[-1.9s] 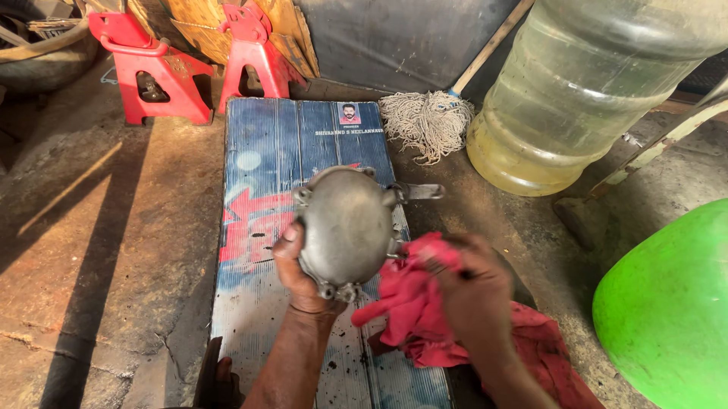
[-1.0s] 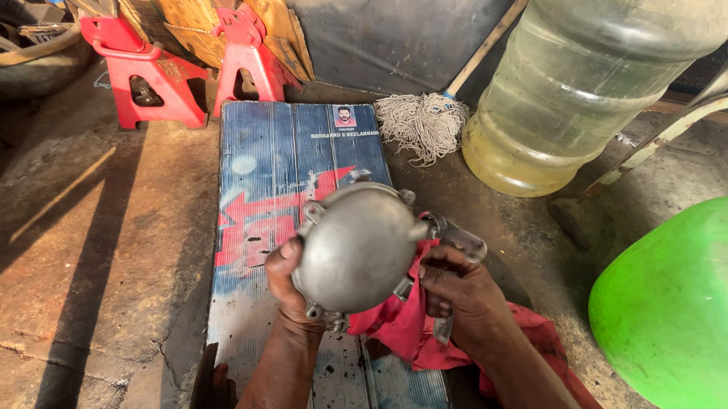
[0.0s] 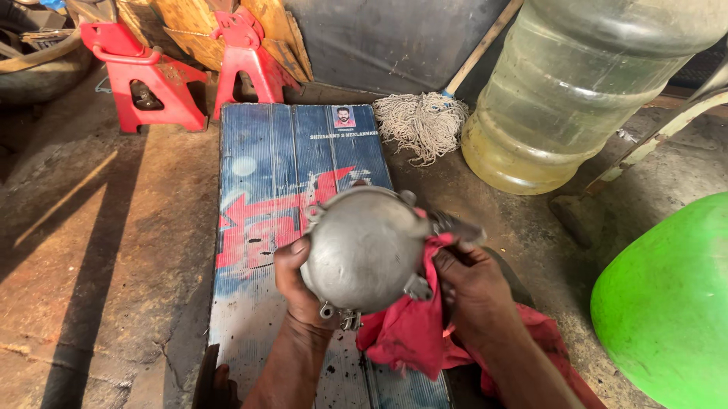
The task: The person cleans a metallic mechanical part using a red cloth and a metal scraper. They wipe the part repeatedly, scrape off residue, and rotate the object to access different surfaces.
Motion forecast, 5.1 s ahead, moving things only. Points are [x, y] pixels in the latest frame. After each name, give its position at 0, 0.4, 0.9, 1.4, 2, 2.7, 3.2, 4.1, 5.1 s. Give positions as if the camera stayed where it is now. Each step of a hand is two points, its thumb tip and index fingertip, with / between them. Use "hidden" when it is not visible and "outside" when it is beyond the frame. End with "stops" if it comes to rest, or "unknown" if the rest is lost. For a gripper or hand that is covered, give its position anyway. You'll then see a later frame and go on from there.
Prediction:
round silver metal engine cover with lever: [364, 251] [377, 256] [378, 281] [393, 290] [371, 282] stops
red cloth: [419, 320] [434, 317] [475, 307] [453, 326] [448, 310] [442, 334] stops
left hand: [304, 235]/[351, 203] [348, 224]/[364, 232] [371, 227]/[378, 252] [403, 253]/[393, 277] [377, 247]/[373, 266] [380, 247]/[379, 255] [383, 250]/[381, 260] stops
right hand: [438, 254]/[433, 248] [443, 261]/[442, 259] [488, 235]/[479, 237] [437, 268]/[433, 264] [460, 257]/[462, 228] [426, 248]/[422, 242] [416, 250]/[416, 253] [410, 252]/[410, 256] [413, 254]/[411, 259]

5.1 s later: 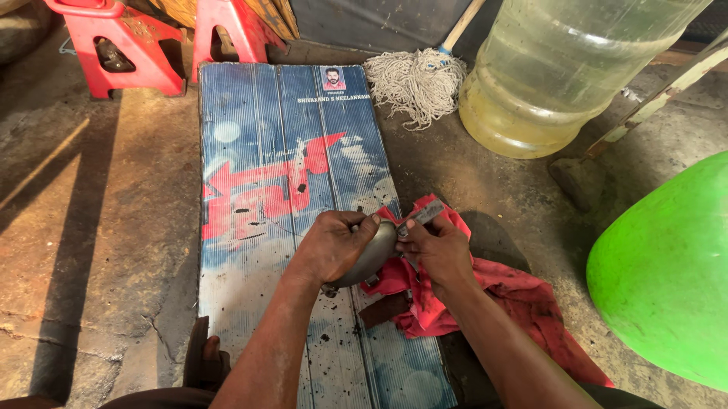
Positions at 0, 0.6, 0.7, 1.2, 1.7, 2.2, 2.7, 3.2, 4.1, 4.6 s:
round silver metal engine cover with lever: [369, 252] [368, 251] [366, 252] [369, 252] [364, 254] [371, 252] [373, 250] [359, 247] [364, 248] [352, 251]
red cloth: [438, 298] [438, 298] [438, 298] [438, 298] [438, 298] [438, 298] [438, 298] [448, 281] [444, 272] [443, 264]
flat metal scraper blade: [421, 217] [422, 230] [422, 229] [424, 226] [421, 213] [418, 210] [420, 208] [432, 208] [451, 208] hidden
left hand: [376, 218]/[374, 224] [374, 218]/[373, 224] [374, 218]/[373, 224] [374, 218]/[373, 223] [369, 216]/[367, 225] [377, 217]/[376, 224] [377, 221]/[375, 230] [367, 208]/[365, 226] [369, 214]/[366, 224] [359, 213]/[359, 226]
right hand: [408, 219]/[406, 225] [411, 226]/[408, 231] [411, 226]/[409, 232] [409, 222]/[410, 227] [419, 210]/[416, 214] [411, 215]/[413, 220] [407, 218]/[411, 221] [447, 246]/[456, 238] [432, 227]/[428, 220] [458, 220]/[460, 219]

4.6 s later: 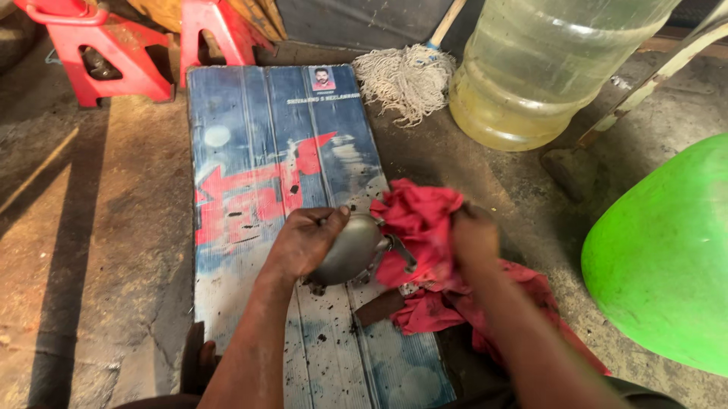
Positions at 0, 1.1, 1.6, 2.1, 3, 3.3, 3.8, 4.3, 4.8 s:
red cloth: [438, 259] [431, 264] [414, 293] stops
left hand: [351, 211]/[352, 225] [337, 201]/[338, 217] [342, 203]/[342, 221] [344, 204]/[344, 223] [352, 208]/[353, 219] [343, 205]/[342, 227] [347, 207]/[345, 227] [354, 203]/[351, 220] [357, 201]/[353, 220]
right hand: [452, 215]/[454, 213] [449, 207]/[441, 200] [406, 225]/[408, 214] [406, 224]/[406, 219] [402, 222]/[400, 210] [405, 225]/[403, 217] [400, 223]/[402, 210] [399, 230]/[405, 216] [409, 238]/[407, 228]

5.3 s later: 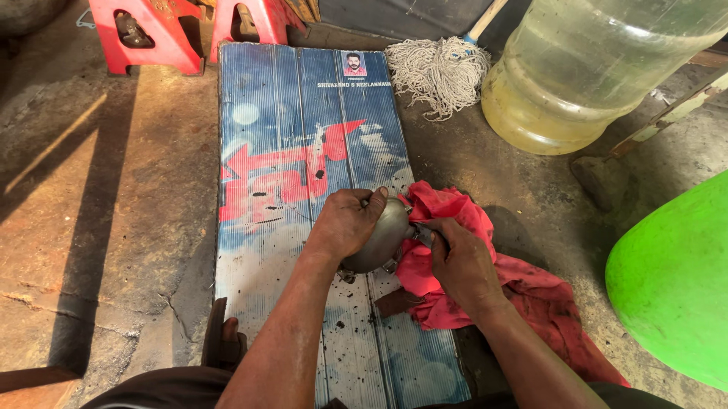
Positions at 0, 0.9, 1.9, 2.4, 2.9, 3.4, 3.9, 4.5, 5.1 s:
round silver metal engine cover with lever: [379, 236] [388, 241] [391, 242] [383, 239] [382, 238] [395, 242] [371, 235] [379, 238] [370, 235]
flat metal scraper blade: [423, 234] [425, 238] [424, 235] [429, 237] [435, 233] [436, 229] [437, 225] [423, 231] [427, 232]
left hand: [385, 190]/[376, 214] [401, 196]/[391, 219] [403, 211]/[396, 219] [393, 197]/[384, 214] [393, 199]/[386, 213] [408, 204]/[397, 223] [375, 193]/[370, 202] [400, 230]/[386, 214] [385, 217]/[362, 201]
right hand: [433, 237]/[429, 225] [436, 235]/[439, 238] [429, 234]/[433, 237] [431, 235]/[433, 239] [439, 235]/[441, 236] [427, 252]/[425, 236] [441, 219]/[439, 213] [430, 231]/[424, 231] [435, 226]/[434, 225]

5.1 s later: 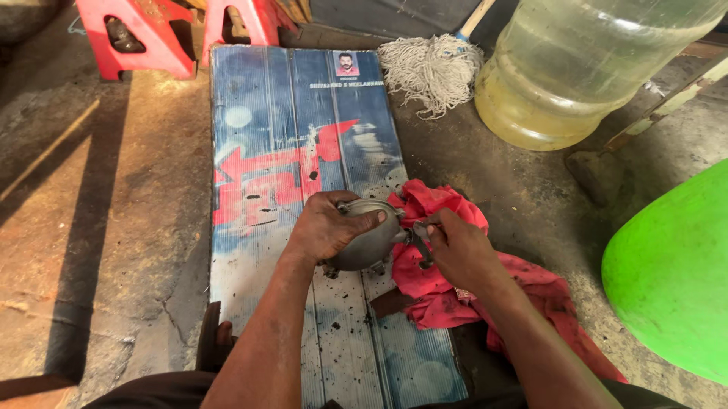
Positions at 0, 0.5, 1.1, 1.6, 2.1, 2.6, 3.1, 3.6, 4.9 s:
round silver metal engine cover with lever: [365, 235] [369, 237] [366, 240] [378, 241] [366, 247] [369, 248] [379, 251] [381, 252] [379, 227]
flat metal scraper blade: [422, 231] [424, 232] [427, 234] [423, 236] [436, 237] [428, 241] hidden hidden [423, 226]
left hand: [379, 216]/[357, 201] [388, 232]/[372, 208] [382, 219]/[356, 208] [398, 235]/[380, 215] [383, 219]/[354, 209] [387, 222]/[362, 212] [400, 235]/[381, 218] [400, 235]/[380, 217] [402, 231]/[388, 212]
right hand: [430, 225]/[429, 224] [420, 236]/[421, 231] [435, 228]/[436, 223] [430, 238]/[430, 236] [442, 231]/[439, 231] [433, 243]/[433, 243] [423, 242]/[419, 239] [423, 248]/[424, 253] [432, 228]/[428, 221]

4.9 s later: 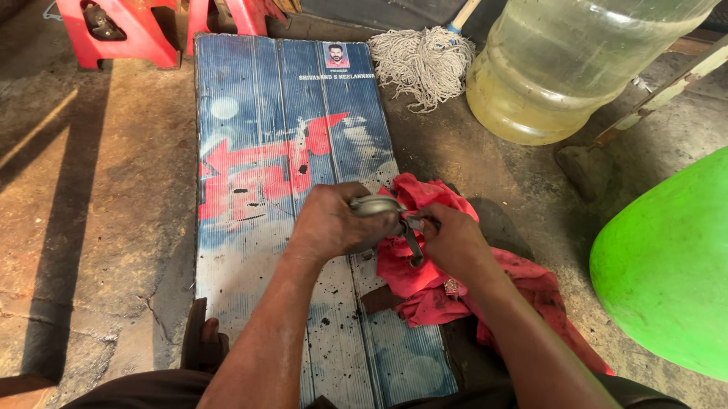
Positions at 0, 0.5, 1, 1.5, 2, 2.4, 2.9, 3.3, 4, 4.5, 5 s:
round silver metal engine cover with lever: [371, 222] [368, 222] [365, 220] [361, 221] [359, 220] [373, 224] [363, 222] [368, 222] [355, 227] [381, 241] [374, 217]
flat metal scraper blade: [415, 222] [418, 239] [411, 224] [416, 238] [414, 220] [410, 224] [419, 232] [409, 225] [451, 187] [434, 213] [439, 220]
left hand: [394, 226]/[379, 207] [386, 206]/[368, 190] [383, 210]/[366, 193] [390, 215]/[374, 198] [376, 207]/[361, 192] [393, 225]/[379, 207] [378, 212]/[365, 199] [385, 213]/[369, 199] [351, 190]/[345, 190] [367, 180]/[342, 189] [395, 213]/[353, 171]
right hand: [424, 224]/[420, 216] [430, 232]/[426, 229] [419, 219]/[419, 212] [421, 228]/[423, 232] [417, 221]/[416, 216] [414, 224]/[414, 219] [424, 230]/[423, 224] [411, 226]/[415, 227] [451, 182]/[442, 193] [433, 211]/[429, 221] [442, 217]/[444, 215]

